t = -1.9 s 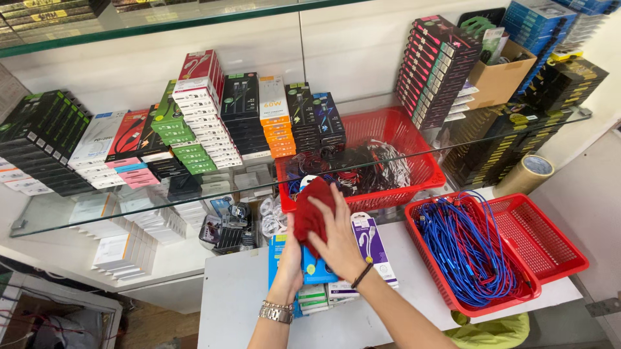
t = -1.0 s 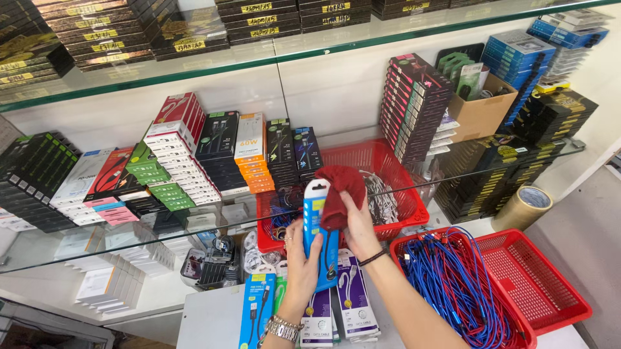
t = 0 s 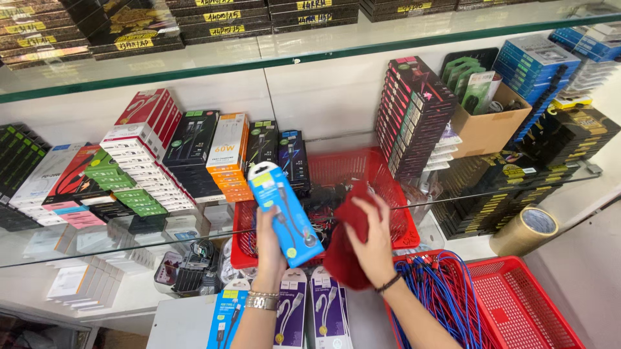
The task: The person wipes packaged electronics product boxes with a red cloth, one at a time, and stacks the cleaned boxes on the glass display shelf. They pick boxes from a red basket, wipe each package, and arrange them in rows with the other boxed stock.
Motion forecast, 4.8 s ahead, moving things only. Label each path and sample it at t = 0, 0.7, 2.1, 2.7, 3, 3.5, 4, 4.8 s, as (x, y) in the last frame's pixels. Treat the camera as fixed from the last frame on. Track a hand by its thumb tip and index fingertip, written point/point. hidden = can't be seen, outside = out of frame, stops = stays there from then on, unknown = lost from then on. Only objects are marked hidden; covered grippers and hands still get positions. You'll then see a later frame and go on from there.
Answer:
red cloth: (351, 238) (378, 218) (312, 255) (223, 306) (273, 248) (287, 240) (274, 254) (307, 302)
blue cable box: (285, 215) (325, 163) stops
blue cable box: (227, 318) (227, 318) (228, 329) (193, 302) (234, 310) (236, 279) (237, 272) (291, 224)
left hand: (272, 206)/(278, 198) (306, 204)/(301, 195) (249, 304)/(225, 299) (195, 268)/(227, 260) (237, 269)/(253, 258) (260, 258)/(258, 243) (231, 237)/(239, 226) (283, 206)/(275, 191)
right hand: (343, 230)/(352, 201) (329, 185)/(335, 166) (321, 231)/(327, 215) (210, 311)/(214, 273) (254, 241)/(265, 226) (271, 225)/(277, 214) (255, 269)/(264, 243) (315, 247)/(317, 224)

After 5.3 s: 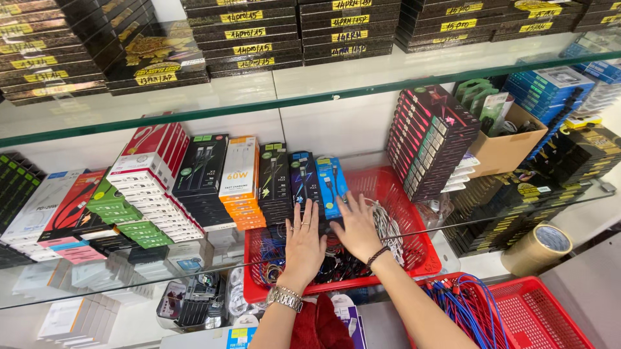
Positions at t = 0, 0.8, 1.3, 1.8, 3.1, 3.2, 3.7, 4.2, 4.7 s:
red cloth: (320, 328) (316, 333) (261, 323) (287, 260) (284, 264) (265, 269) (288, 294) (326, 336) (326, 336)
blue cable box: (241, 338) outside (237, 329) (264, 331) (246, 274) (257, 259) (249, 277) (289, 267) (332, 182)
left hand: (325, 237)/(315, 203) (255, 310)/(235, 303) (231, 300)/(237, 294) (259, 292)/(262, 277) (230, 262)/(230, 251) (237, 260)/(251, 245) (238, 257)/(246, 249) (266, 227)/(268, 219) (314, 226)/(310, 197)
right hand: (333, 220)/(343, 193) (306, 342)/(309, 282) (258, 339)/(258, 295) (270, 264)/(282, 242) (276, 293)/(287, 260) (258, 302)/(265, 269) (278, 301)/(286, 265) (324, 296)/(324, 262) (333, 210)/(342, 184)

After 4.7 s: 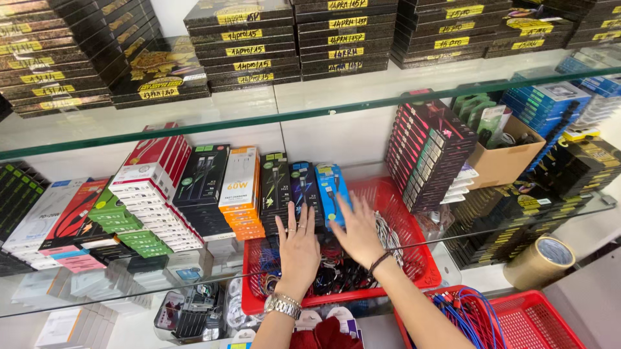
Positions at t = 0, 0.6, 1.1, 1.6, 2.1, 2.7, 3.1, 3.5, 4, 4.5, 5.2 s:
red cloth: (325, 337) (325, 337) (322, 342) outside (283, 309) (319, 336) (300, 345) (311, 341) (336, 340) (336, 340) (332, 348)
blue cable box: outside outside outside outside (267, 335) (254, 314) (256, 307) (243, 304) (329, 242) (331, 186) (330, 182)
left hand: (314, 237)/(310, 207) (287, 246)/(285, 225) (255, 338)/(233, 333) (235, 322)/(246, 309) (286, 327)/(280, 304) (244, 277)/(251, 269) (240, 273)/(255, 263) (206, 280)/(224, 263) (302, 220)/(306, 212) (315, 234)/(312, 211) (257, 296)/(256, 301)
right hand: (333, 221)/(342, 194) (317, 274)/(318, 256) outside/(323, 307) outside/(278, 313) (283, 297)/(287, 275) (304, 329)/(307, 306) (286, 348)/(284, 318) (299, 347)/(308, 307) (342, 270)/(347, 237) (324, 223)/(331, 193) (318, 338)/(321, 287)

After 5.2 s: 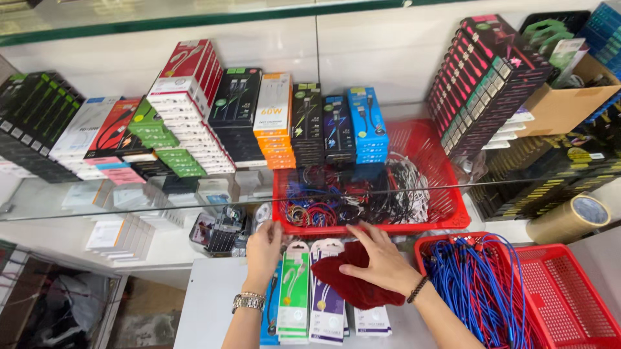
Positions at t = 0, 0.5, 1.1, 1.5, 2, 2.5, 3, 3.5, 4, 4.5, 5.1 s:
red cloth: (351, 278) (370, 256) (303, 214) (319, 219) (321, 240) (314, 246) (352, 275) (353, 263) (353, 263) (352, 275) (361, 253)
blue cable box: (271, 302) (251, 293) (280, 291) (287, 255) (259, 241) (291, 243) (296, 215) (370, 110) stops
blue cable box: hidden (256, 307) (256, 307) (256, 307) (256, 307) (256, 307) (256, 307) (256, 307) (256, 307) (256, 307) (245, 294)
left hand: (283, 225)/(281, 231) (266, 265)/(254, 266) (281, 227)/(300, 221) (309, 243)/(301, 224) (252, 203)/(255, 188) (263, 205)/(276, 195) (267, 177)/(280, 169) (339, 125)/(333, 121) (334, 141)/(332, 134) (274, 231)/(275, 240) (268, 268)/(251, 269)
right hand: (341, 266)/(347, 222) (364, 258)/(371, 234) (300, 225)/(307, 197) (310, 212)/(315, 188) (314, 246)/(323, 216) (297, 250)/(308, 214) (333, 258)/(342, 221) (348, 151)/(381, 109) (350, 144)/(366, 113) (339, 246)/(350, 221) (358, 235)/(367, 222)

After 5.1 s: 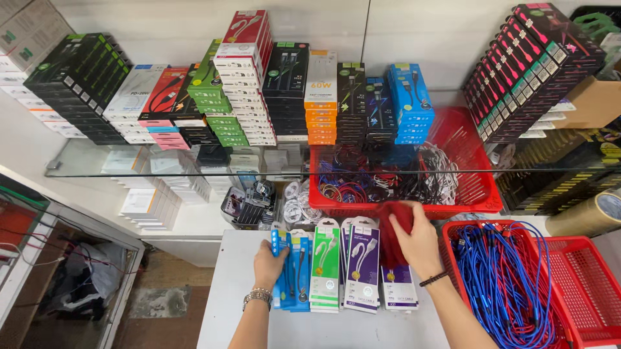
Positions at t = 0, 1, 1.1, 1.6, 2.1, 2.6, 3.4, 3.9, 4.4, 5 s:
red cloth: (394, 233) (341, 190) (355, 200) (365, 194) (374, 260) (379, 241) (379, 241) (361, 257) (392, 245) (367, 184)
blue cable box: (280, 264) (335, 215) (334, 227) (313, 184) (341, 208) (425, 95) (415, 86) stops
blue cable box: (300, 271) (300, 271) (300, 271) (300, 271) (300, 271) (300, 271) (300, 271) (300, 271) (285, 263) (340, 246)
left hand: (291, 246)/(274, 246) (342, 213)/(330, 198) (333, 197)/(320, 182) (299, 177)/(297, 165) (311, 171)/(305, 167) (388, 120)/(369, 106) (388, 107)/(372, 88) (286, 208)/(283, 218) (297, 252)/(282, 246) (326, 208)/(345, 212)
right hand: (389, 217)/(398, 205) (349, 181)/(346, 169) (351, 187)/(348, 176) (329, 216)/(334, 185) (363, 239)/(364, 220) (414, 118)/(428, 100) (409, 108)/(423, 90) (352, 246)/(369, 208) (387, 237)/(393, 212) (361, 181)/(370, 166)

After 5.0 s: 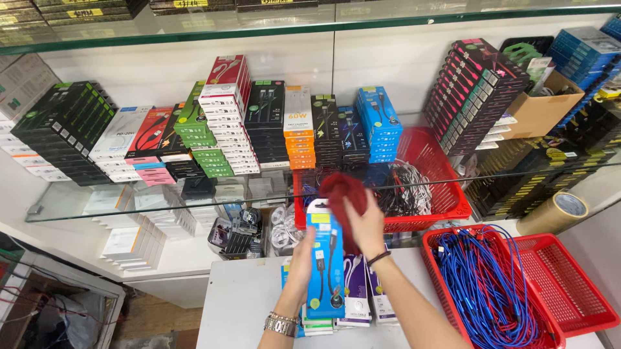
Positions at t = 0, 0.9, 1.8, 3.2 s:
red cloth: (345, 202) (343, 238) (350, 250) (353, 260)
blue cable box: (324, 260) (311, 202) (376, 110) (380, 108)
left hand: (310, 228)/(328, 231) (284, 188)/(282, 180) (360, 128)/(343, 122) (295, 279)/(277, 279)
right hand: (340, 199)/(347, 186) (338, 239)/(344, 222) (372, 128)/(392, 108) (347, 275)/(346, 248)

